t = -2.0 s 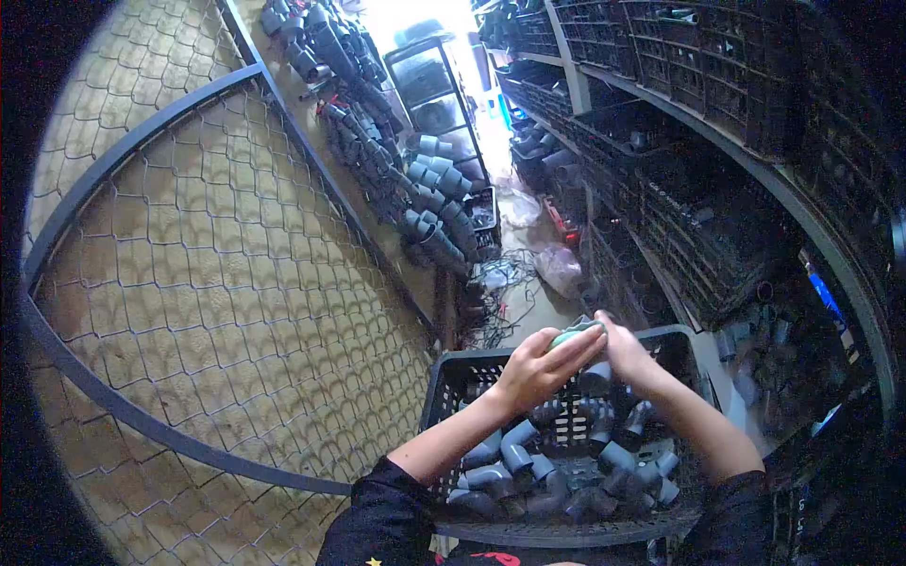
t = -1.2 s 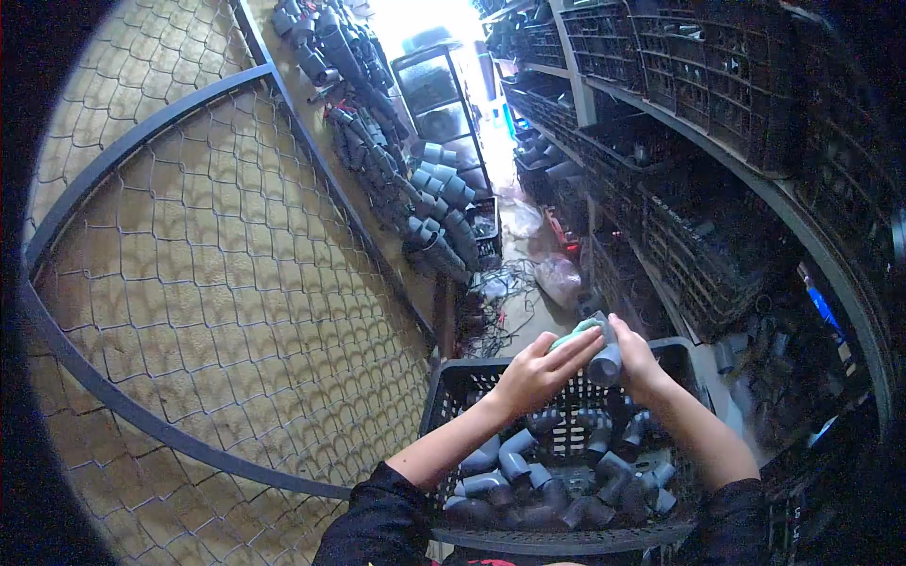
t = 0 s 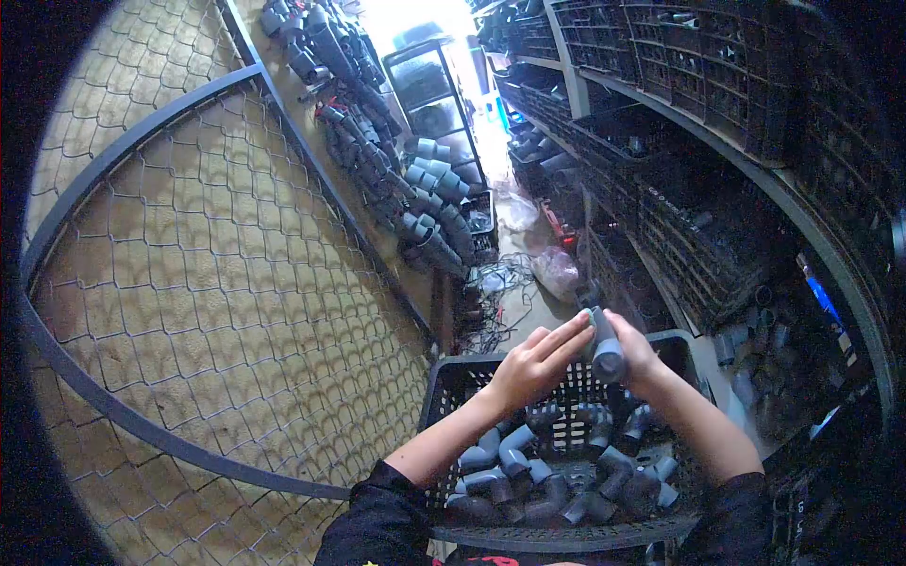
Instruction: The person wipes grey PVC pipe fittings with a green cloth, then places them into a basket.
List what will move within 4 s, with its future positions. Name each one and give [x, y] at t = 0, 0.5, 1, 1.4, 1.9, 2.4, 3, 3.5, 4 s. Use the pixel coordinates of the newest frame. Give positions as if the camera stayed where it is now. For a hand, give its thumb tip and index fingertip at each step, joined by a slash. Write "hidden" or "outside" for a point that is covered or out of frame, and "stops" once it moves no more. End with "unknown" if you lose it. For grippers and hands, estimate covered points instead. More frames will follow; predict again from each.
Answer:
grey PVC elbow fitting: [604, 347] [609, 336] [595, 372] [601, 358] [596, 346] [599, 338] [592, 353] [593, 348] [583, 343]
green cloth: [582, 320] [580, 330] [583, 337] [589, 339] [575, 380] [582, 370] [573, 371] [563, 321] [560, 320]
left hand: [565, 357]/[588, 329] [568, 367]/[593, 343] [577, 368]/[594, 349] [577, 366]/[592, 344] [582, 361]/[588, 342] [580, 370]/[592, 350] [580, 367]/[593, 344] [575, 359]/[589, 335] [563, 351]/[578, 321]
right hand: [607, 308]/[582, 321] [617, 301]/[590, 315] [593, 322]/[570, 343] [606, 309]/[583, 332] [602, 308]/[587, 334] [602, 304]/[589, 330] [602, 321]/[576, 335] [596, 323]/[582, 316] [588, 319]/[563, 316]

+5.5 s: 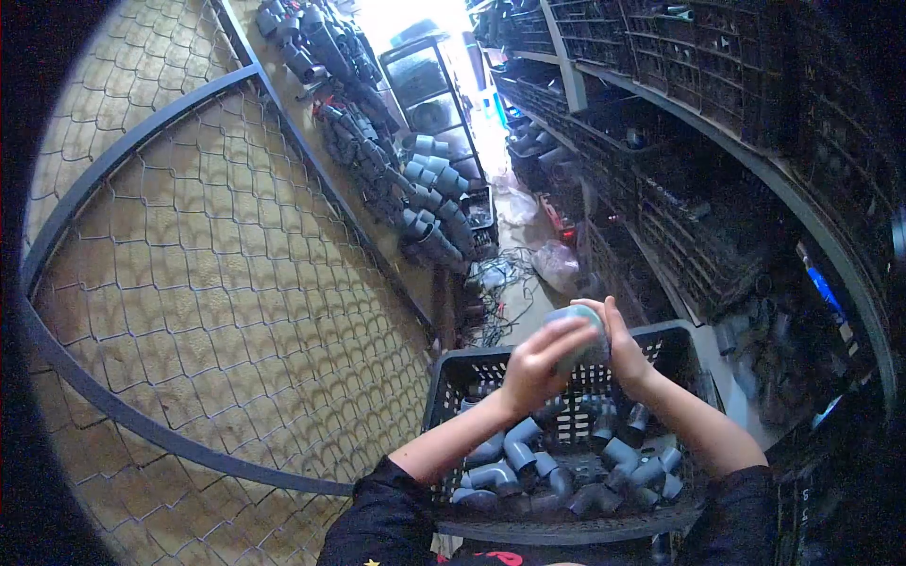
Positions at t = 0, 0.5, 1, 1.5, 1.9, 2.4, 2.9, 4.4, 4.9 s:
grey PVC elbow fitting: [595, 337] [578, 320] [592, 336] [584, 329] [589, 332] [595, 339] [587, 334] [573, 322] [591, 342]
green cloth: [579, 328] [595, 327] [572, 318] [558, 310] [555, 301] [562, 311] [560, 324] [586, 335] [572, 329]
left hand: [574, 351]/[594, 330] [587, 359]/[606, 337] [570, 341]/[582, 312] [556, 332]/[569, 309] [550, 339]/[571, 319] [565, 347]/[586, 327] [561, 332]/[568, 311] [572, 358]/[589, 334] [574, 342]/[579, 320]
right hand: [612, 294]/[570, 303] [617, 287]/[572, 302] [600, 305]/[567, 314] [599, 310]/[566, 303] [606, 305]/[566, 320] [604, 306]/[566, 327] [567, 369]/[569, 319] [574, 361]/[583, 321] [578, 357]/[591, 280]

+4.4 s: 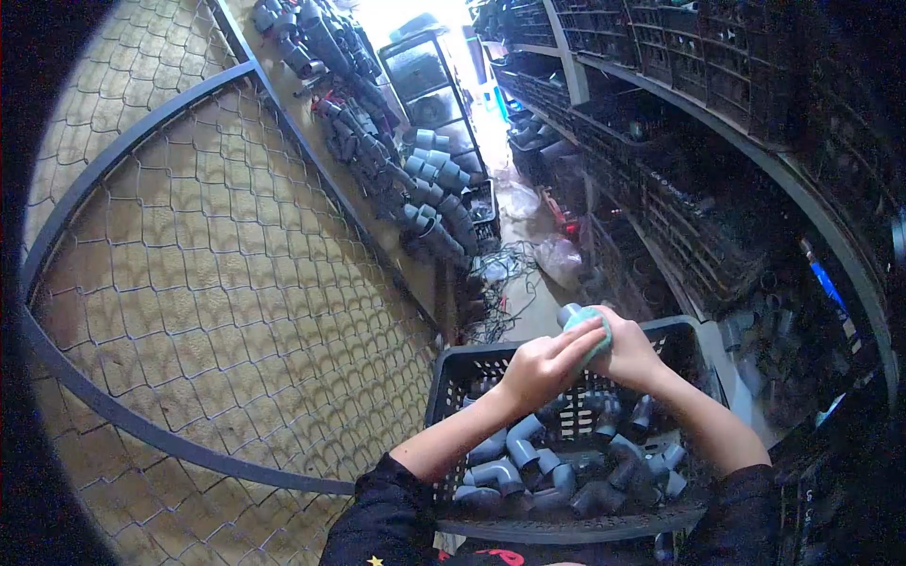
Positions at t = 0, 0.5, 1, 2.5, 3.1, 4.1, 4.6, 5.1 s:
grey PVC elbow fitting: [578, 318] [596, 339] [577, 313] [584, 338] [591, 328] [594, 302] [604, 302] [608, 317]
green cloth: [590, 333] [577, 326] [585, 325] [570, 320] [570, 307] [595, 336] [594, 342] [586, 341]
left hand: [576, 355]/[594, 331] [578, 340]/[584, 317] [578, 349]/[592, 328] [567, 339]/[576, 317] [561, 333]/[574, 309] [596, 368]/[612, 353] [578, 365]/[599, 343] [578, 358]/[593, 331]
right hand: [579, 359]/[587, 317] [582, 355]/[596, 276] [595, 340]/[595, 291] [597, 330]/[595, 310] [597, 298]/[579, 284] [621, 287]/[591, 276] [603, 300]/[590, 299] [599, 297]/[593, 299]

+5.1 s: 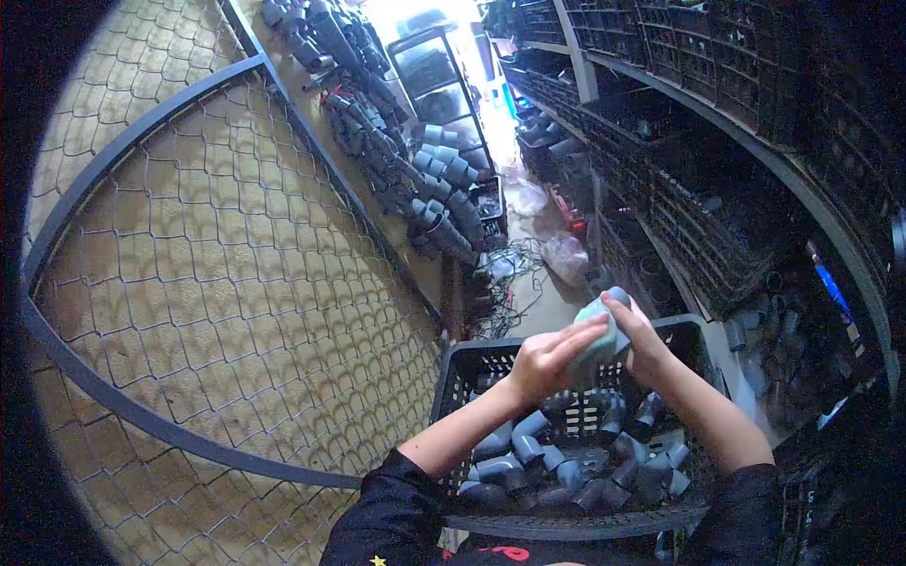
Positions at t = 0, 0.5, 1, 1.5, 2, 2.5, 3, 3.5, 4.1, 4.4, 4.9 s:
grey PVC elbow fitting: [616, 314] [616, 324] [607, 318] [604, 323] [604, 324] [598, 328] [605, 320] [615, 327] [616, 350] [609, 353] [613, 347]
green cloth: [595, 337] [595, 336] [609, 349] [612, 352] [610, 352] [606, 364] [605, 345] [599, 342] [597, 325] [597, 319] [604, 315]
left hand: [585, 354]/[602, 327] [589, 349]/[602, 318] [607, 370]/[623, 343] [605, 381]/[630, 369] [599, 376]/[622, 356] [606, 374]/[617, 350] [600, 374]/[617, 353] [596, 371]/[607, 345] [609, 359]/[605, 313] [596, 339]/[600, 308] [600, 338]/[611, 310]
right hand: [607, 293]/[601, 295] [621, 286]/[602, 301] [623, 285]/[595, 308] [619, 286]/[594, 321] [622, 289]/[592, 316] [624, 291]/[591, 314] [614, 299]/[589, 322] [625, 287]/[598, 310] [627, 289]/[589, 311] [619, 290]/[583, 314] [633, 290]/[603, 307]

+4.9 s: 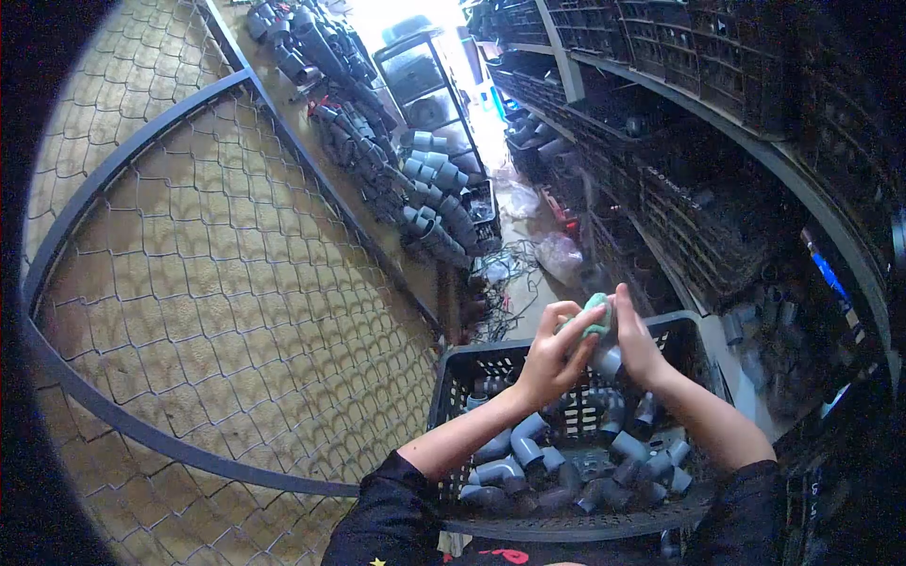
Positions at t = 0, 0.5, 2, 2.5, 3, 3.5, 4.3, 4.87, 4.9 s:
grey PVC elbow fitting: [606, 347] [613, 325] [597, 355] [601, 358] [592, 355] [600, 344] [582, 322] stops
green cloth: [595, 316] [599, 329] [584, 318] [585, 323] [579, 323] [592, 326] [601, 360] stops
left hand: [592, 339]/[601, 310] [594, 345]/[609, 323] [575, 338]/[587, 313] [579, 341]/[589, 312] [576, 328]/[577, 300] [587, 340]/[595, 314] [598, 362]/[598, 349] stops
right hand: [623, 288]/[595, 307] [637, 280]/[605, 299] [616, 291]/[580, 322] [597, 296]/[579, 325] [601, 298]/[575, 326] [617, 291]/[602, 307] [585, 310]/[570, 323] stops

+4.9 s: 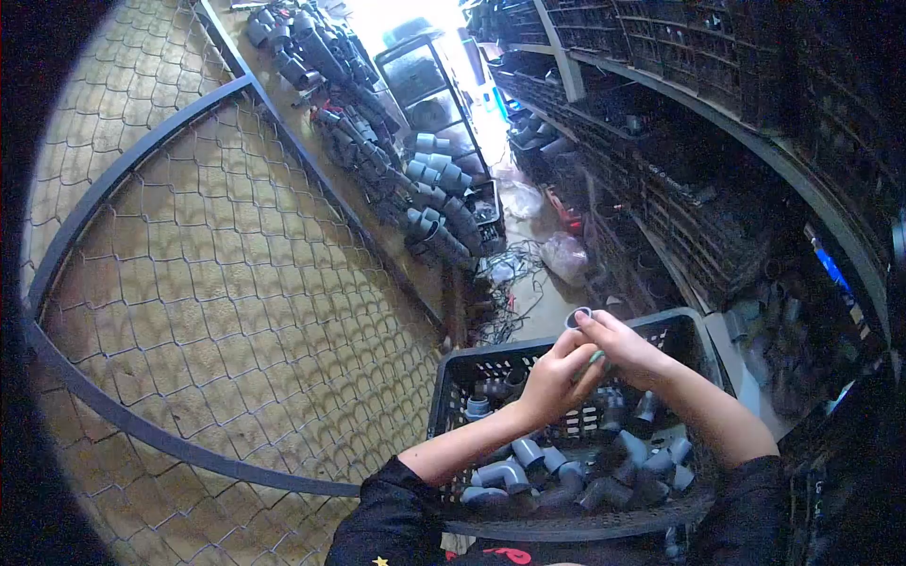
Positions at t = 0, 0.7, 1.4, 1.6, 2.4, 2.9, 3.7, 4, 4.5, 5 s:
grey PVC elbow fitting: [580, 321] [598, 329] [596, 332] [592, 324] [590, 330] [579, 320] [566, 315] [586, 317] [588, 328] [577, 329]
green cloth: [596, 357] [579, 321] [579, 321] [568, 317] [563, 309] [599, 335] [583, 319] [560, 318] [574, 318] [555, 314]
left hand: [601, 361]/[601, 349] [573, 344]/[582, 320] [578, 342]/[586, 323] [566, 329]/[573, 312] [561, 317]/[564, 299] [590, 359]/[608, 345] [582, 347]/[589, 331] [560, 310]/[564, 294] [567, 327]/[570, 309] [552, 311]/[556, 298]
right hand: [581, 312]/[573, 327] [598, 297]/[581, 304] [591, 296]/[578, 304] [586, 297]/[572, 302] [609, 284]/[571, 306] [618, 278]/[582, 305] [588, 320]/[583, 301] [582, 342]/[592, 292] [580, 343]/[586, 289] [576, 344]/[585, 301]

